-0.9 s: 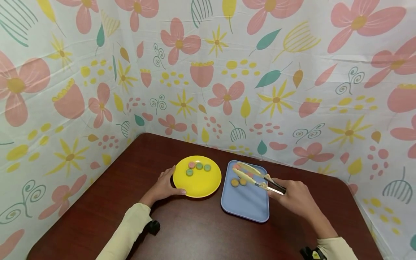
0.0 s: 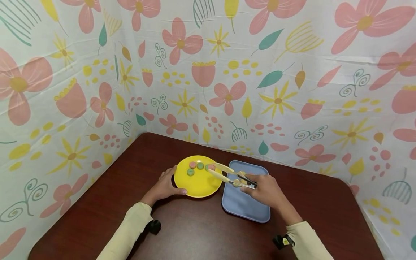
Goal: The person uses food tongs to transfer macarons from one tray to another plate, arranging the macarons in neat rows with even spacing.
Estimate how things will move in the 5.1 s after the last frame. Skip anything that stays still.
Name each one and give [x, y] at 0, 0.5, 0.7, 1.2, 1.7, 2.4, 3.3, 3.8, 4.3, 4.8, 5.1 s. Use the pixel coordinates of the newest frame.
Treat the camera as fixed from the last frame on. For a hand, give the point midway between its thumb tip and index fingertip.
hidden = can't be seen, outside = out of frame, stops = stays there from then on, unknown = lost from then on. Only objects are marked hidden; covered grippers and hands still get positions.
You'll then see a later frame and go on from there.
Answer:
cream-tipped food tongs: [232, 176] [223, 177] [220, 178] [218, 179] [223, 178] [251, 184] [265, 194] [265, 194] [265, 194] [266, 194] [268, 191]
pink macaron: [211, 168] [203, 169] [201, 170] [199, 173] stops
right hand: [248, 182] [238, 182] [235, 183] [232, 184] [239, 184] [266, 190] [280, 202] [279, 202] [279, 203] [280, 202] [282, 198]

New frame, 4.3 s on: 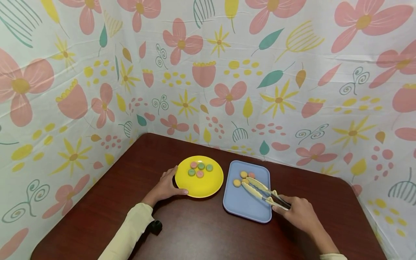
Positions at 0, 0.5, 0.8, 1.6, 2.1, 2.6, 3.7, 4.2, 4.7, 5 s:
cream-tipped food tongs: [266, 194] [267, 194] [270, 190] [252, 179] [239, 179] [231, 182] [246, 181] [259, 185] [261, 190] [260, 193]
yellow macaron: [245, 181] [246, 180] [246, 176] [230, 167] [218, 169] [210, 174] stops
right hand: [281, 202] [282, 202] [284, 198] [268, 185] [253, 184] [245, 187] [260, 185] [275, 190] [276, 196] [275, 199]

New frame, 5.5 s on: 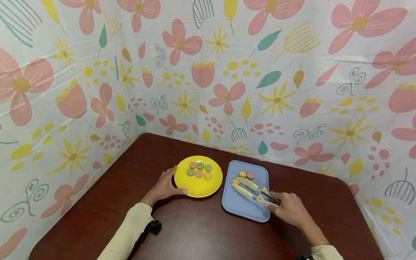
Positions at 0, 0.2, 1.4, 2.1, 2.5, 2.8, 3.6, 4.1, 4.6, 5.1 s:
cream-tipped food tongs: [257, 193] [257, 193] [258, 184] [243, 177] [230, 176] [221, 177] [209, 184] [210, 184] [221, 178] [248, 179]
yellow macaron: [236, 182] [236, 182] [235, 172] [221, 165] [208, 167] [198, 170] [189, 178] stops
right hand: [272, 199] [273, 200] [272, 190] [258, 182] [245, 182] [237, 183] [224, 189] [226, 189] [237, 184] [262, 184]

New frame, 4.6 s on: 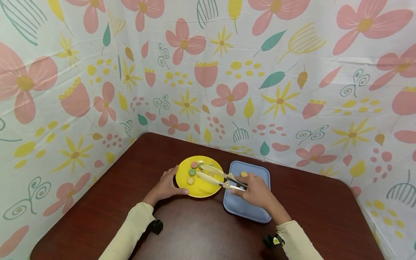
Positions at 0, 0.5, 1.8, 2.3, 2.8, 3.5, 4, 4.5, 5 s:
cream-tipped food tongs: [223, 178] [250, 179] [274, 187] [273, 187] [274, 187] [269, 180] [254, 179] [235, 181] [224, 184]
pink macaron: [252, 177] [252, 177] [252, 177] [253, 176] [254, 174] [246, 166] [230, 167] [213, 171] [203, 176]
right hand: [239, 184] [264, 185] [289, 194] [289, 194] [289, 194] [282, 187] [269, 185] [251, 188] [239, 190]

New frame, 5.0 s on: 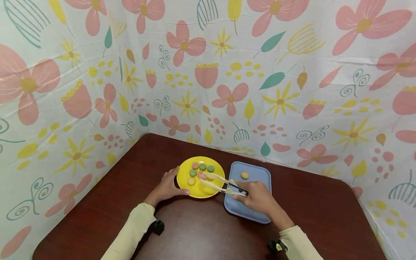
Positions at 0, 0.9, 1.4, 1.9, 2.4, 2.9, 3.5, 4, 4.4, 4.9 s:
cream-tipped food tongs: [224, 185] [220, 188] [236, 180] [256, 178] [266, 180] [265, 184] [265, 185] [265, 184] [263, 181] [253, 178]
yellow macaron: [245, 176] [245, 176] [245, 176] [245, 176] [245, 176] [245, 176] [245, 176] [244, 173] [241, 169] [230, 167]
right hand: [240, 190] [236, 192] [253, 185] [271, 183] [280, 186] [281, 191] [280, 191] [280, 190] [278, 187] [268, 183]

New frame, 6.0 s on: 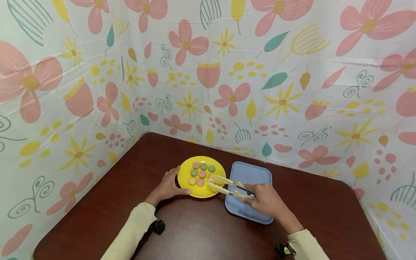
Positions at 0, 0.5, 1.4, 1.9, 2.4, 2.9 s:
cream-tipped food tongs: [231, 188] [230, 189] [251, 185] [293, 191] [311, 202] [309, 203]
right hand: [248, 193] [247, 194] [266, 193] [304, 201] [324, 211] [322, 214]

